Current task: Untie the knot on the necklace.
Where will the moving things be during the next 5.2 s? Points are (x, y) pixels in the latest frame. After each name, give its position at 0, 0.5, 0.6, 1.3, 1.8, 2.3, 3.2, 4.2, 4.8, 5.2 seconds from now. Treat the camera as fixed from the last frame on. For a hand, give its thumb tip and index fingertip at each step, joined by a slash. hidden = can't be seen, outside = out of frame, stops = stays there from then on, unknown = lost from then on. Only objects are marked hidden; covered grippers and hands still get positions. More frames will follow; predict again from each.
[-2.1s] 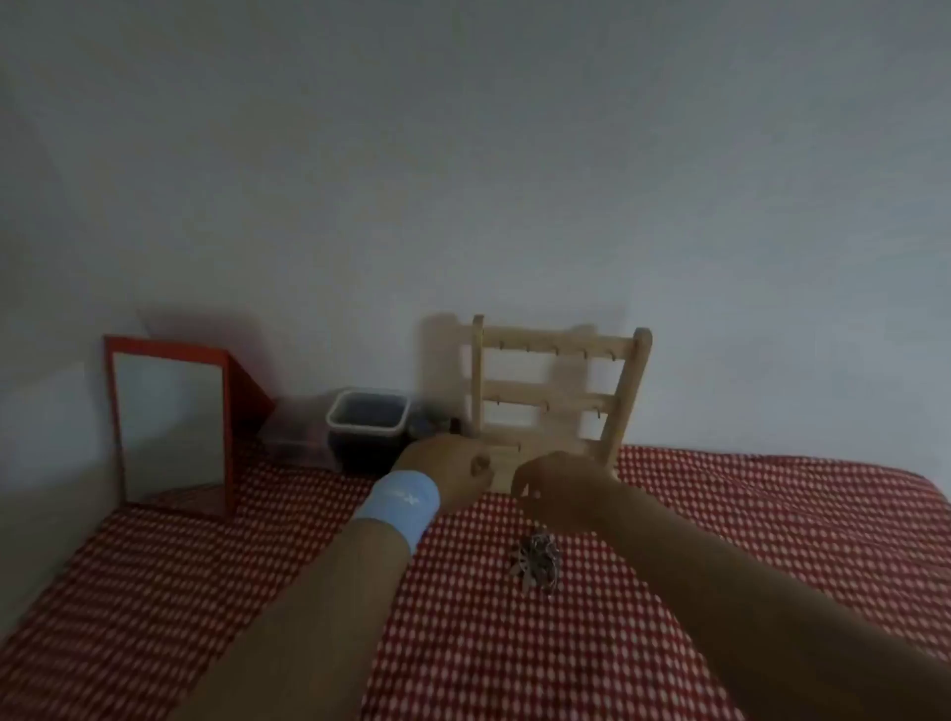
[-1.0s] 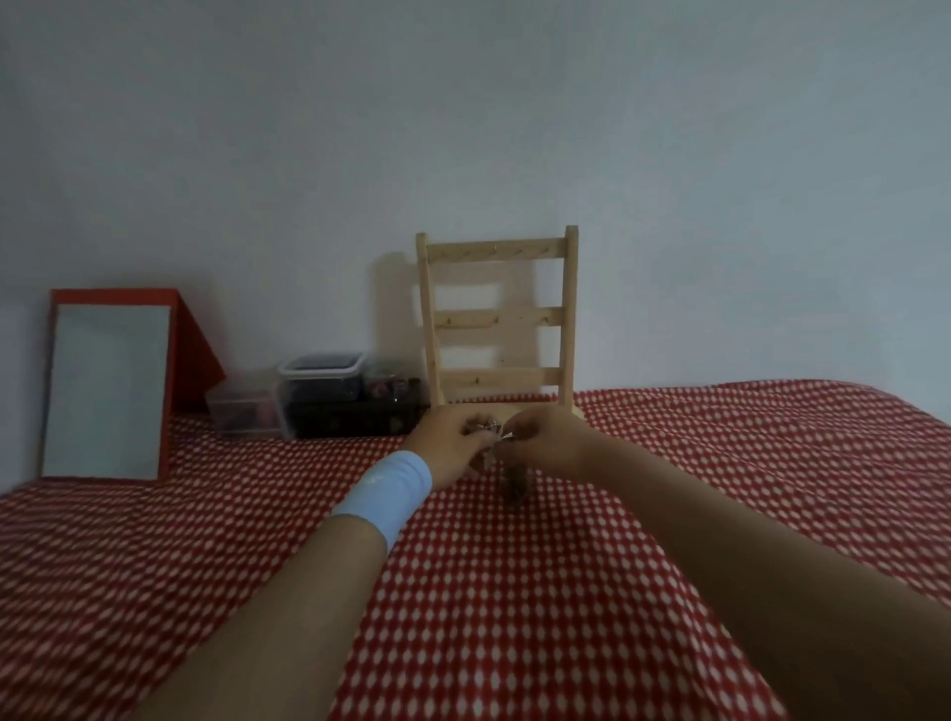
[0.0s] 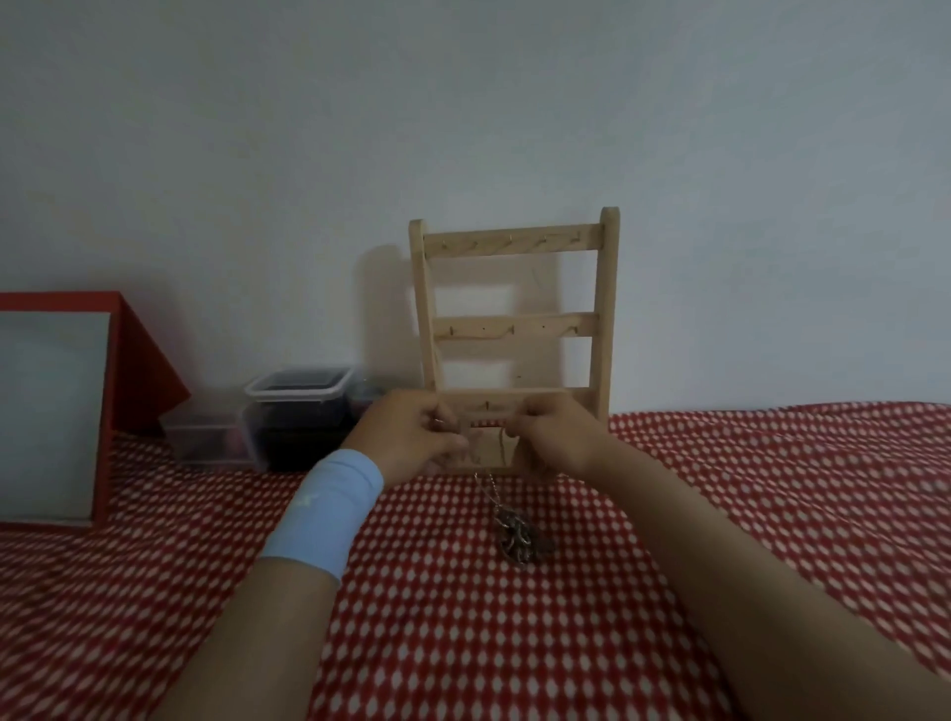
silver chain necklace with leaf pendant: (505, 513) (475, 428) (469, 424) (505, 484) (481, 457) (496, 440) (501, 415) (491, 440) (512, 434) (500, 436)
left hand: (466, 442)/(461, 436) (444, 346)/(446, 349) (420, 334)/(423, 337) (494, 428)/(513, 424) (469, 406)/(473, 434) (486, 390)/(485, 415) (496, 378)/(499, 396) (458, 356)/(469, 370) (475, 372)/(476, 406) (474, 388)/(463, 403)
right hand: (510, 419)/(509, 438) (471, 430)/(459, 447) (472, 441)/(470, 470) (498, 457)/(474, 455) (486, 449)/(492, 438) (494, 392)/(487, 389) (511, 375)/(507, 375) (495, 418)/(500, 445) (510, 407)/(502, 411) (528, 432)/(507, 413)

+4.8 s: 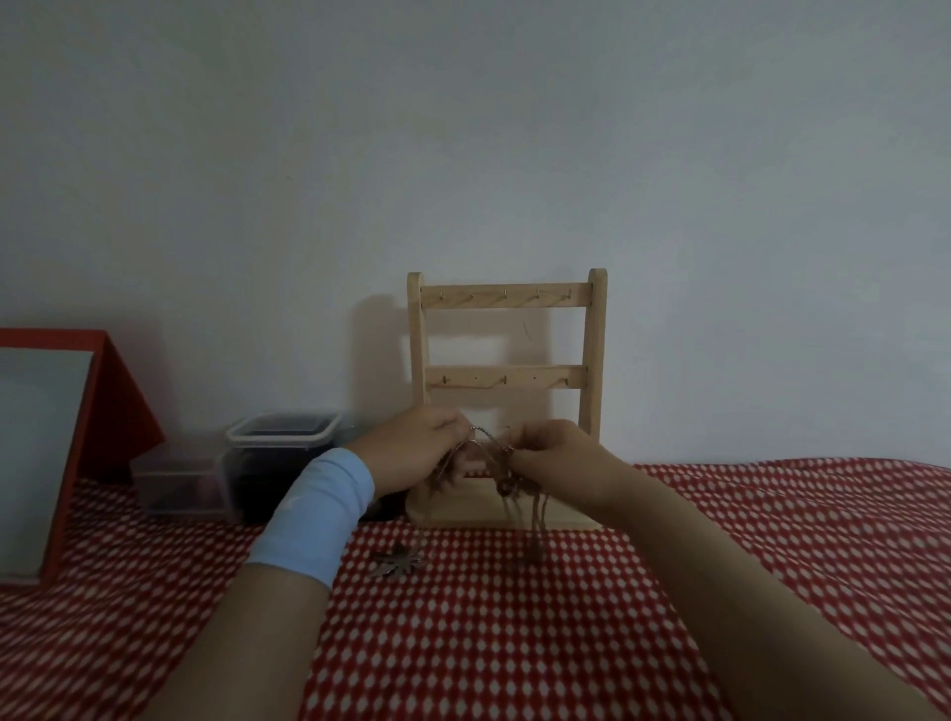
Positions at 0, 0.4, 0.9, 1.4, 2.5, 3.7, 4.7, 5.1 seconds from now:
silver chain necklace with leaf pendant: (507, 485) (496, 487) (494, 477) (499, 464) (481, 508) (476, 533) (479, 526) (493, 521)
left hand: (469, 421)/(470, 455) (467, 437)/(455, 452) (424, 424)/(419, 439) (448, 409)/(420, 431) (479, 454)/(484, 461) (480, 457)/(482, 459) (485, 421)/(491, 448) (482, 419)/(485, 445)
right hand: (502, 457)/(493, 461) (519, 483)/(498, 463) (502, 455)/(493, 474) (513, 440)/(495, 452) (492, 426)/(483, 430) (489, 448)/(479, 435) (490, 445)/(483, 457) (494, 418)/(490, 442)

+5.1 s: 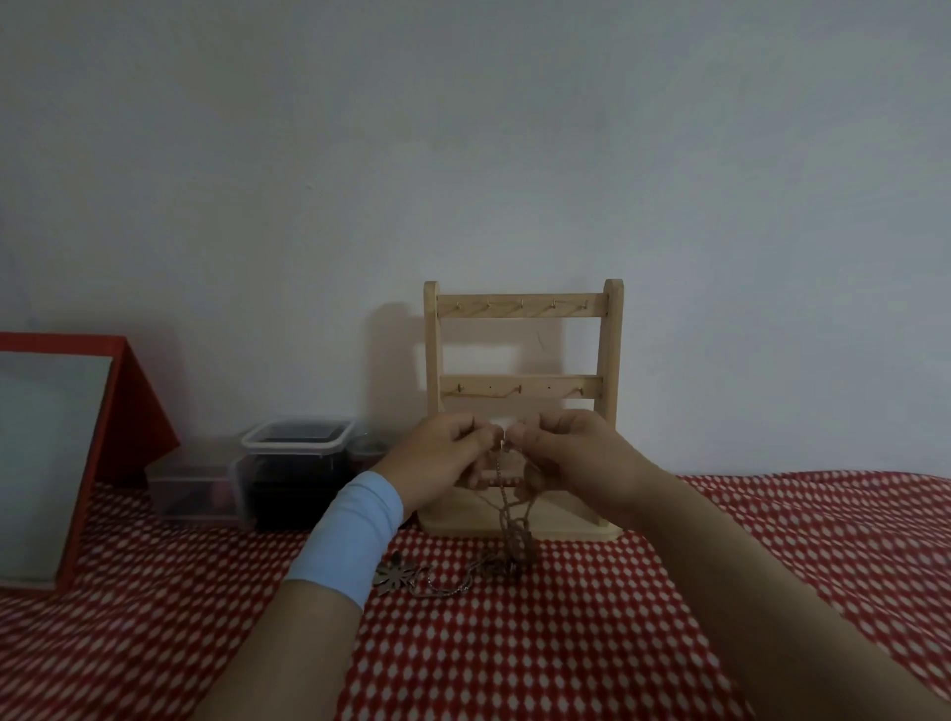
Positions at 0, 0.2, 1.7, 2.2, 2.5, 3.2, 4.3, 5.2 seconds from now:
silver chain necklace with leaf pendant: (510, 532) (510, 539) (478, 540) (453, 518) (438, 534) (476, 561) (450, 573) (480, 466)
left hand: (498, 429)/(502, 455) (502, 426)/(509, 437) (475, 447)/(490, 459) (435, 408)/(455, 415) (450, 408)/(444, 428) (484, 412)/(513, 393) (488, 539)/(472, 556) (481, 426)/(489, 433)
right hand: (511, 429)/(507, 453) (507, 439)/(499, 458) (502, 462)/(496, 467) (537, 499)/(536, 507) (538, 516)/(541, 520) (486, 525)/(465, 489) (472, 555)/(473, 554) (502, 451)/(502, 458)

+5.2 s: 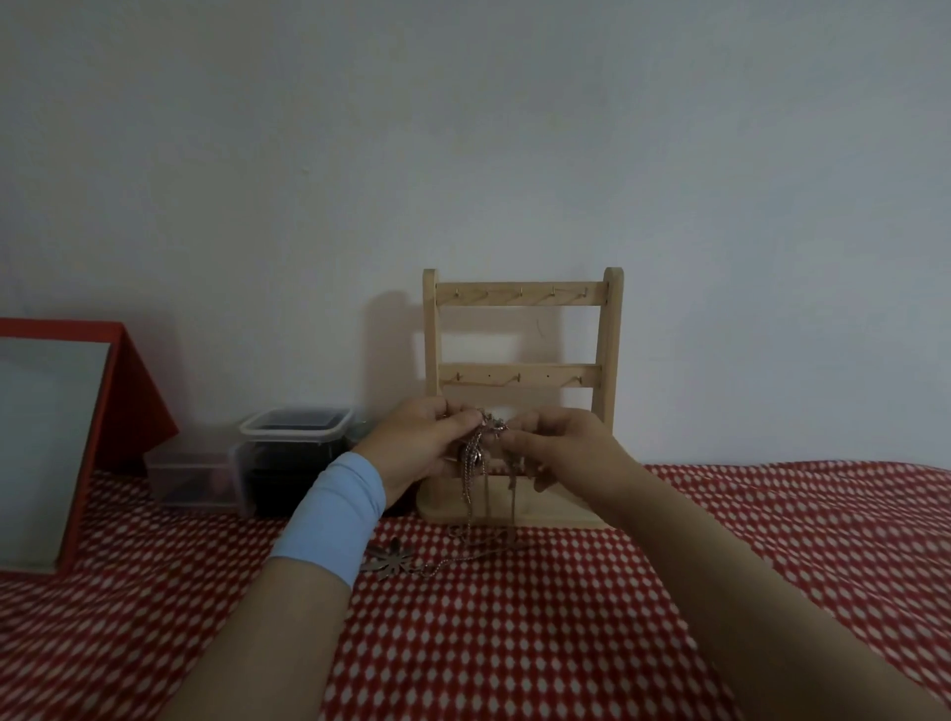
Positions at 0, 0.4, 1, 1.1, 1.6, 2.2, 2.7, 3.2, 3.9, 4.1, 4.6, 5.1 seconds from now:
silver chain necklace with leaf pendant: (478, 453) (467, 457) (470, 451) (472, 450) (474, 500) (492, 482) (493, 499) (493, 503) (475, 501) (468, 508) (474, 517) (461, 518)
left hand: (480, 414)/(487, 421) (467, 410)/(476, 419) (474, 404)/(485, 414) (473, 402)/(484, 412) (469, 431)/(473, 436) (502, 437)/(511, 456) (503, 442)/(513, 440) (502, 440)/(510, 452) (498, 442)/(507, 451) (504, 455)/(516, 463) (495, 432)/(504, 461) (503, 432)/(511, 447)
right hand: (501, 439)/(500, 445) (504, 442)/(509, 447) (481, 444)/(483, 465) (486, 444)/(488, 460) (509, 446)/(514, 467) (517, 410)/(507, 429) (509, 415)/(504, 428) (507, 448)/(501, 448) (518, 410)/(509, 439) (530, 400)/(520, 431) (520, 408)/(527, 454) (511, 414)/(504, 452)

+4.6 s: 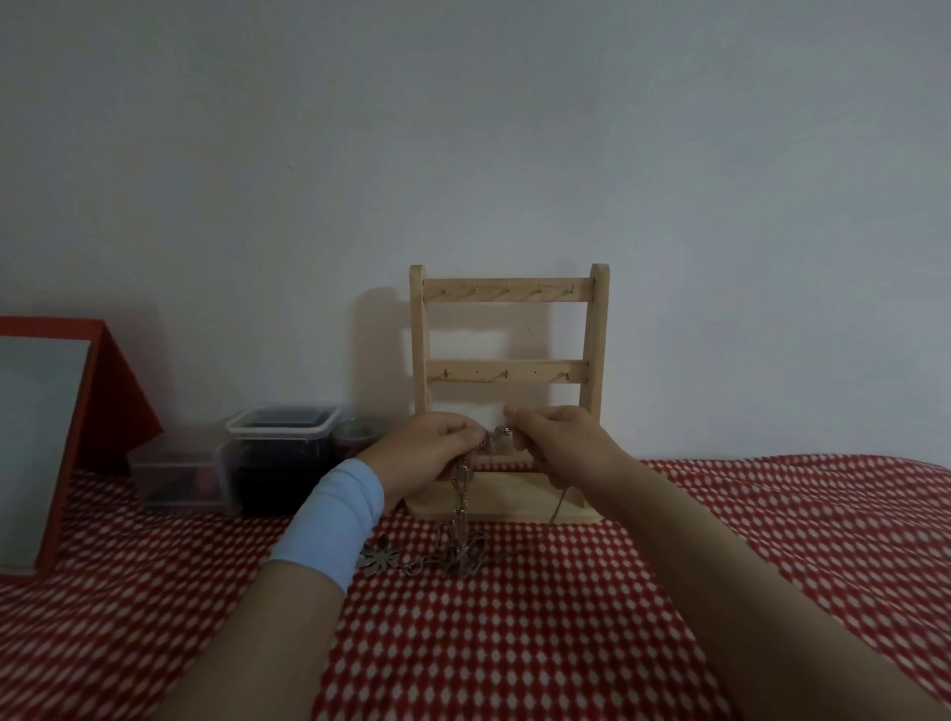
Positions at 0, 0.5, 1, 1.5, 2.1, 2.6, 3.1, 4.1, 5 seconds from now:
silver chain necklace with leaf pendant: (461, 513) (448, 513) (449, 511) (450, 521) (438, 508) (461, 522) (461, 536) (476, 527) (466, 524)
left hand: (482, 428)/(491, 457) (490, 428)/(498, 442) (483, 416)/(489, 456) (484, 427)/(487, 462) (481, 415)/(482, 432) (489, 428)/(498, 430) (482, 419)/(494, 439) (504, 420)/(500, 434) (496, 425)/(488, 415)
right hand: (507, 404)/(514, 449) (498, 410)/(490, 447) (501, 429)/(488, 428) (513, 407)/(508, 426) (511, 400)/(504, 418) (508, 405)/(509, 406) (498, 428)/(494, 439) (502, 405)/(491, 436) (501, 411)/(496, 430)

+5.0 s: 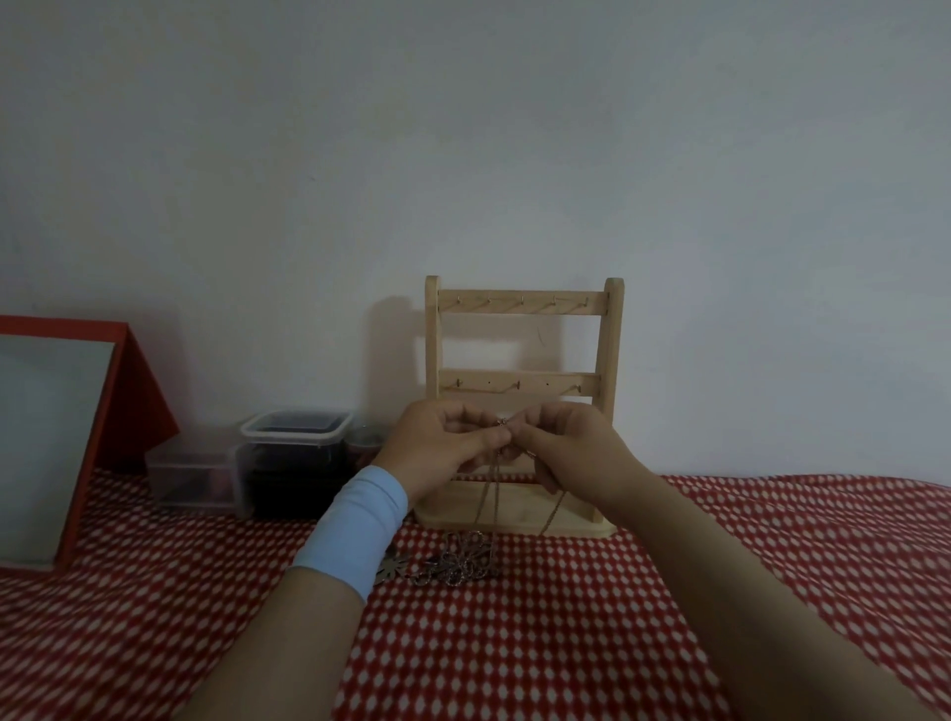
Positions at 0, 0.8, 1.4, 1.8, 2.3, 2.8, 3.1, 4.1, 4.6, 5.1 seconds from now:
silver chain necklace with leaf pendant: (475, 535) (480, 533) (494, 532) (486, 538) (496, 536) (492, 526) (482, 524) (474, 515) (482, 511) (460, 518)
left hand: (507, 436)/(500, 426) (500, 437)/(502, 439) (512, 441)/(510, 445) (501, 438)/(507, 454) (511, 462)/(504, 496) (515, 416)/(528, 463) (490, 420)/(491, 450) (493, 443)/(470, 429) (503, 449)/(489, 447) (478, 442)/(473, 439)
right hand: (513, 423)/(508, 441) (510, 439)/(507, 442) (507, 443)/(503, 468) (507, 451)/(511, 483) (514, 430)/(510, 470) (518, 412)/(511, 451) (517, 415)/(522, 447) (519, 428)/(528, 421) (511, 432)/(518, 453) (569, 383)/(578, 409)

